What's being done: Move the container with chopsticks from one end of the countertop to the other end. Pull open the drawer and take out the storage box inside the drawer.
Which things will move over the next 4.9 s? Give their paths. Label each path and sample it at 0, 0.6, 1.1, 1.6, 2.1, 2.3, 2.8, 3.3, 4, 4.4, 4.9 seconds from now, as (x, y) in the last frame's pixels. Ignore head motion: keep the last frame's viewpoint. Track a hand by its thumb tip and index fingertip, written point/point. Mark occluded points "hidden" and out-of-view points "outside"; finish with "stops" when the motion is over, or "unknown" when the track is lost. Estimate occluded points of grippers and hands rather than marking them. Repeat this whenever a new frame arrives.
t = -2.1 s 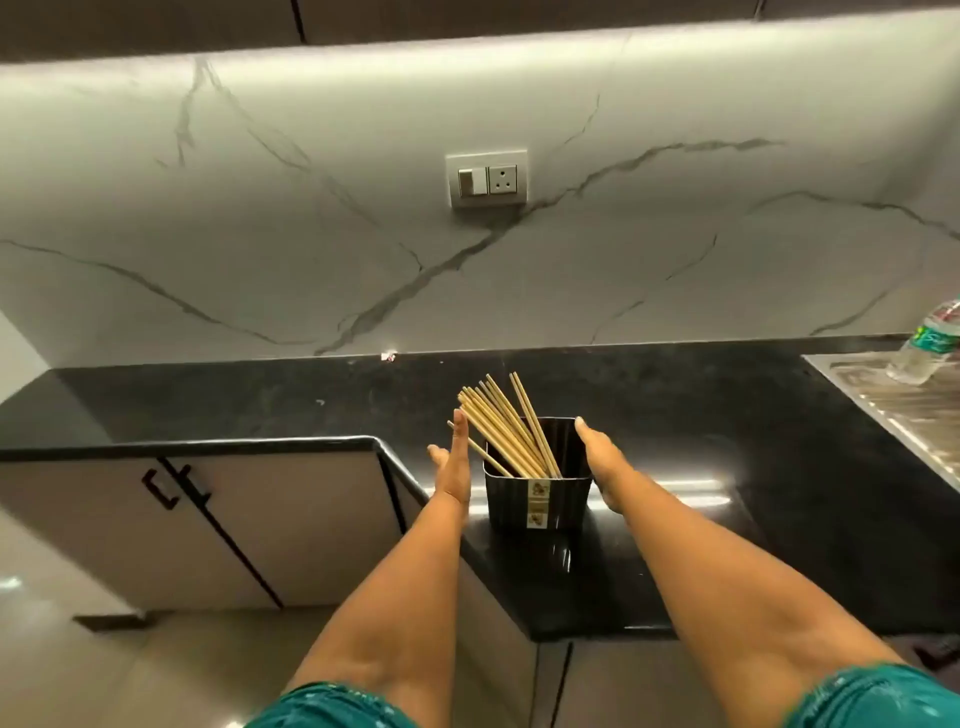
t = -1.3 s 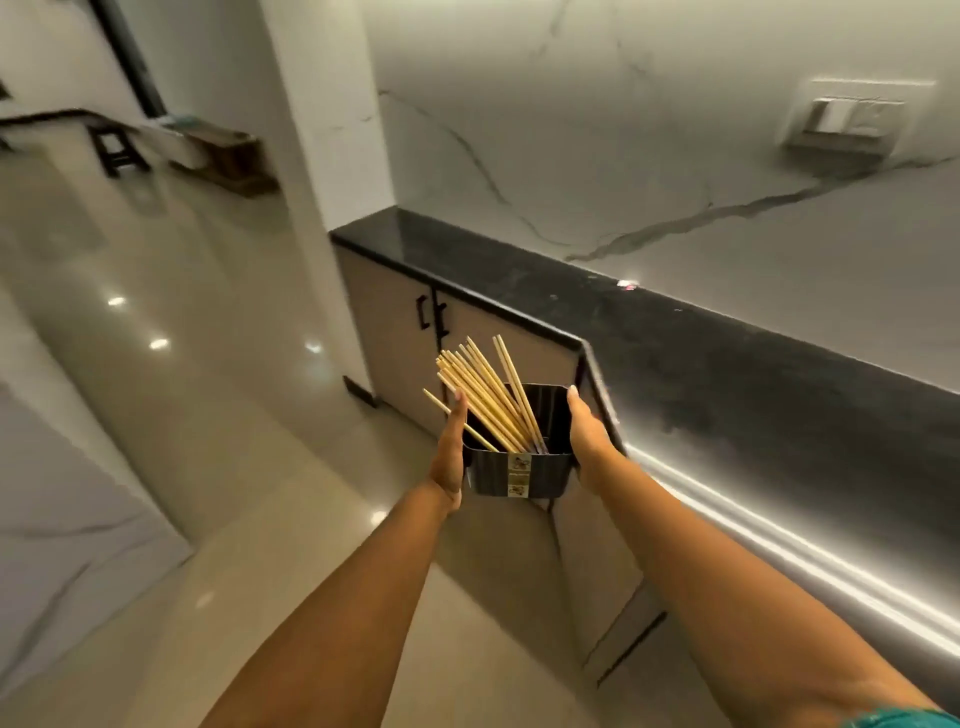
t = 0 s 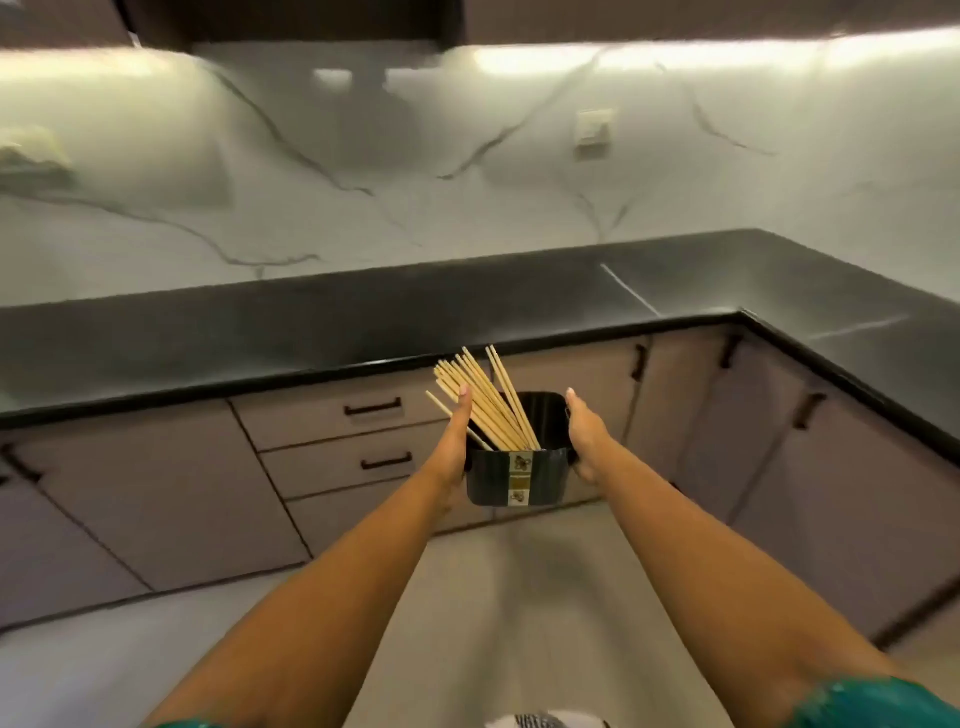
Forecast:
black plastic container: (518, 455) (354, 323) (348, 296) stops
kitchen drawer with black handle: (370, 402) (370, 402) (370, 402) (370, 402) (370, 402) (367, 409) (373, 421) (376, 474) (378, 505) (363, 504) (363, 504)
bunch of wooden chopsticks: (489, 408) (323, 287) (322, 265) (325, 273) stops
left hand: (458, 382)/(491, 397) (297, 254)/(327, 276) (303, 240)/(330, 266) (312, 252)/(318, 281) (354, 392)/(355, 394) (336, 422)/(351, 402) (337, 456)/(347, 437) (336, 586)/(345, 541) (341, 665)/(343, 598) (359, 536)/(361, 543) (297, 426)/(304, 424)
right hand: (552, 383)/(530, 406) (378, 266)/(375, 290) (368, 252)/(374, 274) (373, 261)/(379, 274) (355, 381)/(361, 391) (386, 411)/(377, 394) (386, 438)/(384, 436) (394, 554)/(384, 522) (390, 621)/(388, 589) (367, 520)/(370, 531) (345, 405)/(348, 405)

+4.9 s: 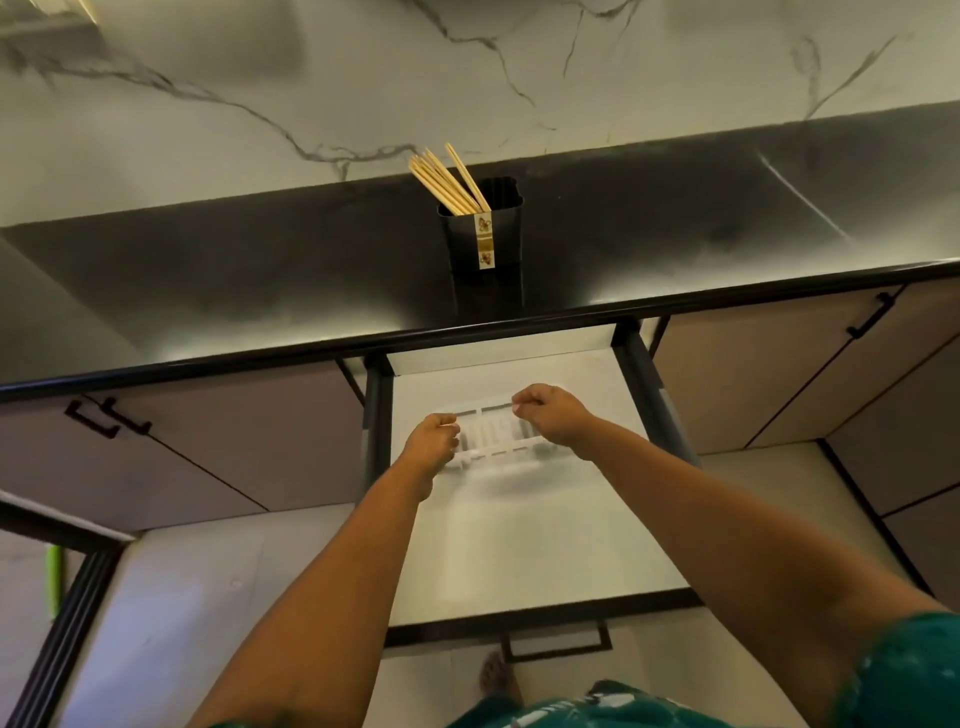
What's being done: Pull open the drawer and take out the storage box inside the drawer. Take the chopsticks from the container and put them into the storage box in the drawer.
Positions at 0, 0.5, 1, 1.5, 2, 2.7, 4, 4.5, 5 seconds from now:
bunch of wooden chopsticks: hidden hidden hidden hidden hidden (456, 191) (465, 235) (462, 356) (497, 409)
left hand: (452, 430)/(454, 420) (451, 443)/(440, 441) (446, 437)/(432, 436) (445, 432)/(425, 428) (469, 264)/(471, 259) (438, 202)/(421, 189) (501, 271)/(523, 281) (490, 370)/(514, 362) (449, 389)/(460, 391)
right hand: (516, 407)/(514, 401) (567, 424)/(575, 427) (570, 419)/(576, 424) (577, 423)/(586, 421) (483, 247)/(493, 252) (464, 203)/(472, 204) (451, 241)/(451, 236) (492, 396)/(493, 382) (549, 415)/(538, 411)

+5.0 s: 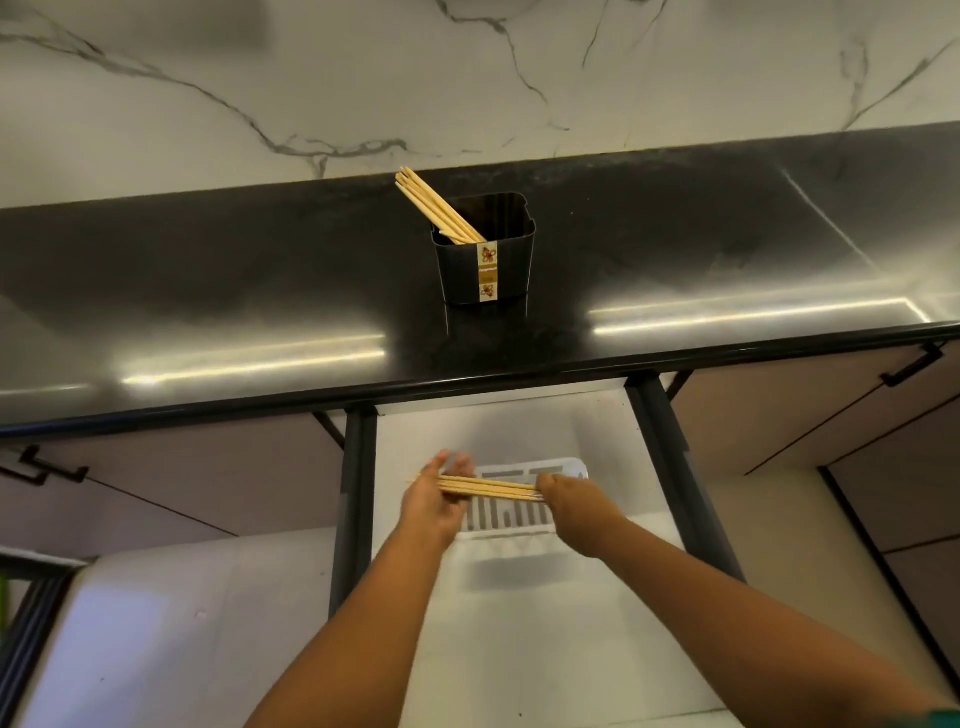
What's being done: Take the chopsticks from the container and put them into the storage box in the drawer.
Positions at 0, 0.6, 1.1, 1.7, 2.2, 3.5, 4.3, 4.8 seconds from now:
bunch of wooden chopsticks: (502, 489) (503, 516) stops
bunch of wooden chopsticks: hidden hidden hidden hidden hidden (472, 125) (479, 381) (479, 491)
left hand: (445, 460)/(457, 457) (479, 517)/(466, 485) (490, 520)/(471, 500) (463, 302)/(461, 325) (436, 234)/(421, 221) (427, 197)/(405, 180) (489, 391)/(510, 389) (474, 477)/(484, 482)
right hand: (563, 494)/(549, 484) (551, 506)/(537, 483) (539, 511)/(523, 489) (467, 316)/(477, 323) (472, 230)/(471, 201) (467, 114)/(462, 107) (467, 357)/(468, 355) (526, 522)/(519, 481)

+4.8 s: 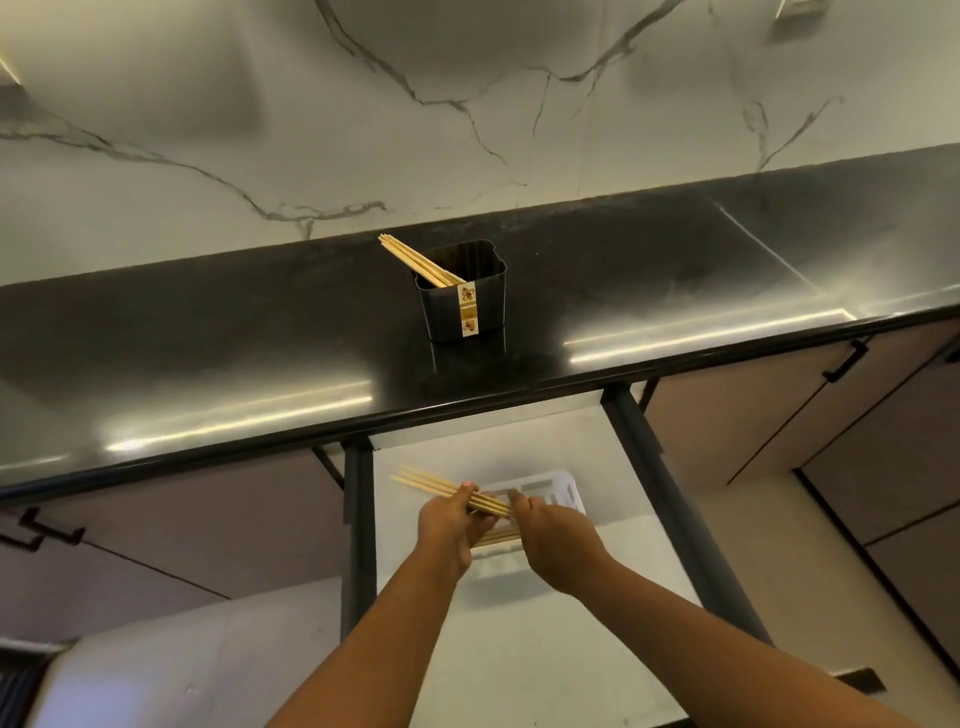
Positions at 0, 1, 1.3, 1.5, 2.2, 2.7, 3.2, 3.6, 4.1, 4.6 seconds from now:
bunch of wooden chopsticks: (477, 500) (496, 512) (494, 512) (497, 521) (495, 518) (494, 519) (497, 519) (496, 517) hidden hidden
left hand: (471, 488)/(481, 492) (424, 520)/(418, 517) (426, 514)/(427, 515) (426, 515)/(429, 520) (427, 515)/(430, 521) (427, 516)/(431, 522) (427, 517)/(431, 525) (427, 517)/(422, 524) (445, 336)/(440, 345) (425, 288)/(415, 269)
right hand: (522, 523)/(512, 488) (515, 509)/(498, 494) (514, 509)/(497, 500) (516, 513)/(503, 510) (504, 513)/(496, 505) (498, 514)/(490, 507) (514, 504)/(505, 504) (506, 496)/(494, 493) (447, 347)/(451, 346) (457, 271)/(442, 242)

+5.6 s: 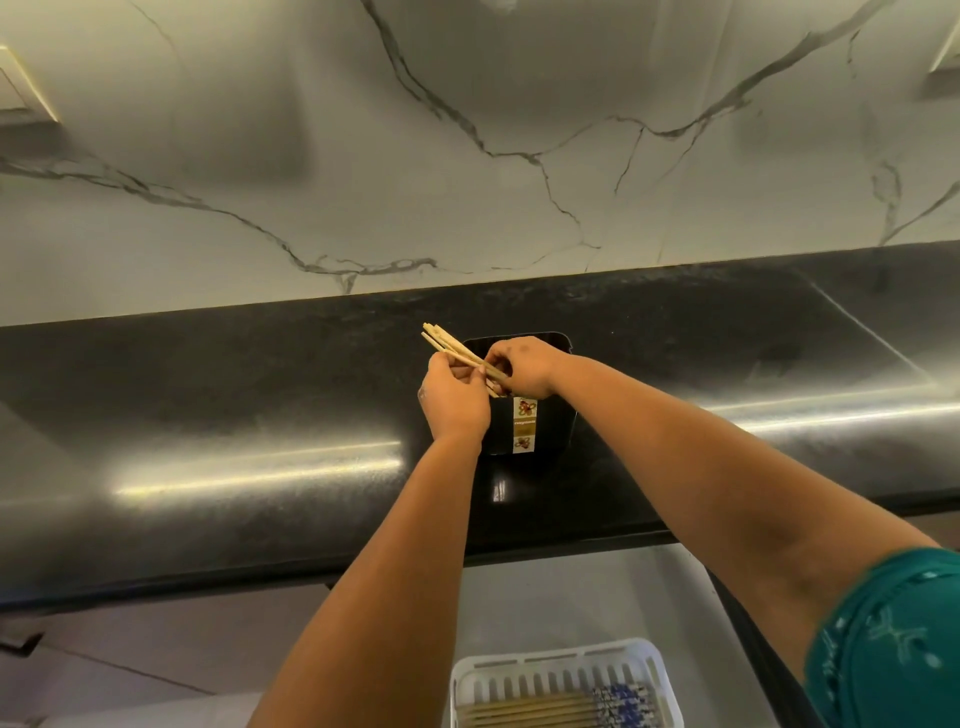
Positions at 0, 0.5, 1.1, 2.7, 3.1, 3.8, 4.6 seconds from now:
bunch of wooden chopsticks: (483, 363) (516, 313) (581, 401) (679, 688) (576, 660) (547, 689) (550, 684)
left hand: (474, 371)/(468, 361) (488, 366)/(480, 352) (598, 495)/(607, 495) outside (556, 695)/(532, 678) (476, 703)/(451, 674) (465, 727)/(449, 689)
right hand: (494, 383)/(484, 369) (511, 317)/(505, 321) (568, 418)/(557, 386) outside (622, 722)/(620, 710) (607, 703)/(587, 665) (599, 697)/(591, 686)

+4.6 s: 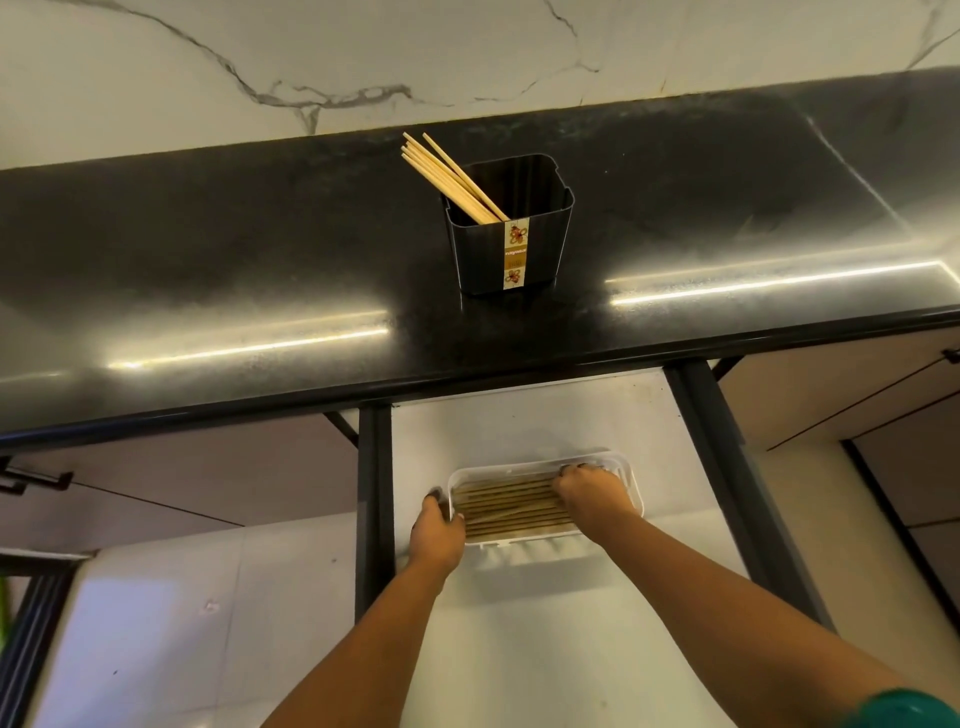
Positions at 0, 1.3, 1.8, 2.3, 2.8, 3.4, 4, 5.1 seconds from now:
bunch of wooden chopsticks: hidden hidden hidden (455, 183) (455, 180) (512, 79) (653, 365) (524, 513)
left hand: (461, 517)/(446, 494) (508, 369)/(497, 372) (453, 226)/(422, 186) (439, 232)/(387, 196) (422, 242)/(380, 204) (439, 200)/(410, 171) (662, 378)/(667, 373) (611, 526)/(600, 501)
right hand: (573, 494)/(566, 488) (559, 351)/(567, 352) (479, 166)/(479, 154) (433, 177)/(439, 174) (429, 181)/(440, 174) outside/(502, 6) (651, 216)/(644, 227) (668, 539)/(672, 467)

